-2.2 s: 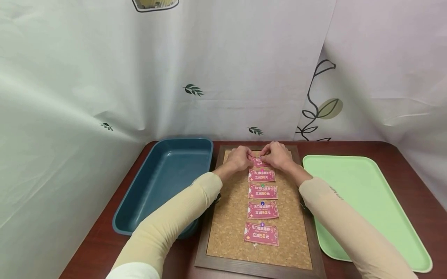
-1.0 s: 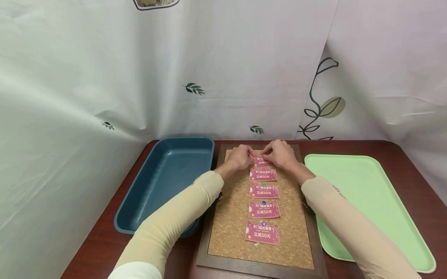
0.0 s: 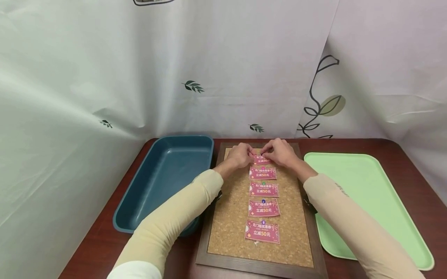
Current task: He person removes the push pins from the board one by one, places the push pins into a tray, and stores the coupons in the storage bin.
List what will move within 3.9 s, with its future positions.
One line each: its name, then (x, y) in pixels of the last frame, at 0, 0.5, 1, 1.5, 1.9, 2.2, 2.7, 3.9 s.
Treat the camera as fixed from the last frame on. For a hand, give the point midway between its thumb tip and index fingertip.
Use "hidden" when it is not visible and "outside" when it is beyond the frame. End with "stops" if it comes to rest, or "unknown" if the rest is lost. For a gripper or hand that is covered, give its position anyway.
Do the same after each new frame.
pink coupon: (261, 160) (262, 159) (262, 159) (262, 159) (262, 158) (262, 158) (262, 159) (248, 142)
blue push pin: (262, 153) (262, 153) (262, 154) (261, 153) (261, 153) (260, 153) (261, 152) (280, 138)
left hand: (252, 159) (252, 159) (252, 158) (253, 158) (252, 158) (252, 158) (251, 157) (236, 140)
right hand: (261, 154) (262, 154) (262, 153) (261, 154) (260, 154) (260, 154) (260, 153) (280, 139)

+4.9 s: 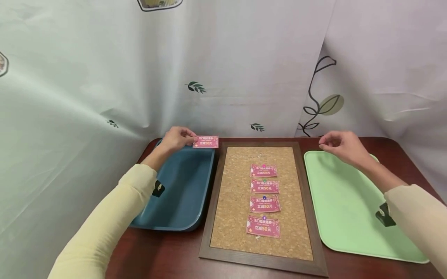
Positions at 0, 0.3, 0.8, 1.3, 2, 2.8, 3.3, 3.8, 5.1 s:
pink coupon: (206, 142) (196, 146) (189, 151) (189, 158) (189, 162) stops
blue push pin: (320, 144) (328, 150) (333, 159) (337, 165) stops
left hand: (192, 139) (182, 141) (174, 148) (174, 156) (176, 159) (169, 150) (168, 125) (196, 120) (250, 154)
right hand: (321, 147) (329, 152) (334, 161) (338, 168) (337, 166) (342, 159) (340, 139) (305, 143) (264, 163)

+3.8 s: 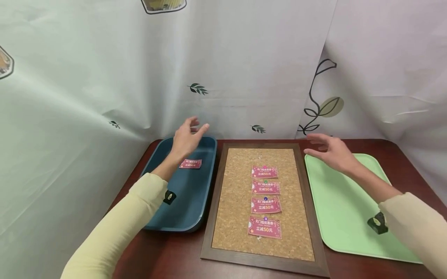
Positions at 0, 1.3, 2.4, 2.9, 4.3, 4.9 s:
left hand: (198, 121) (252, 155) (254, 169) stops
right hand: (305, 144) (265, 164) (264, 168) stops

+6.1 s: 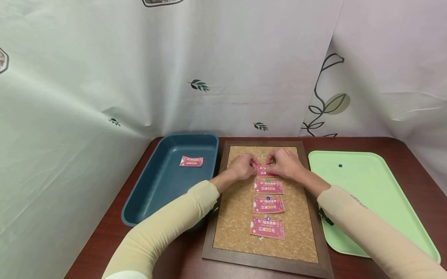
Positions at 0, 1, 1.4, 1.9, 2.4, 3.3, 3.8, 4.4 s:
pink coupon: (267, 170) (267, 170) (267, 169) (267, 169) (267, 163) (200, 152) (188, 161) (188, 166)
pink push pin: (267, 164) (268, 164) (267, 164) (268, 162) (274, 151) (322, 151) (345, 162) (350, 171)
right hand: (267, 168) (268, 166) (267, 167) (267, 164) (274, 154) (323, 154) (347, 164) (351, 173)

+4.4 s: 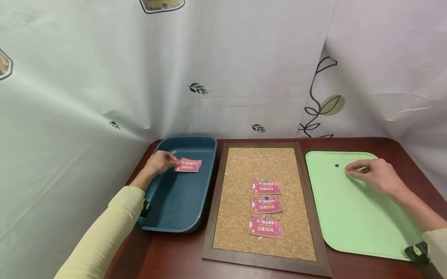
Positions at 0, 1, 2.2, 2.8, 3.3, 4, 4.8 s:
left hand: (172, 164) (170, 160) (184, 138) (212, 142) (234, 152) (252, 171) (254, 184)
right hand: (347, 173) (345, 171) (337, 147) (302, 154) (279, 165) (266, 178) (264, 181)

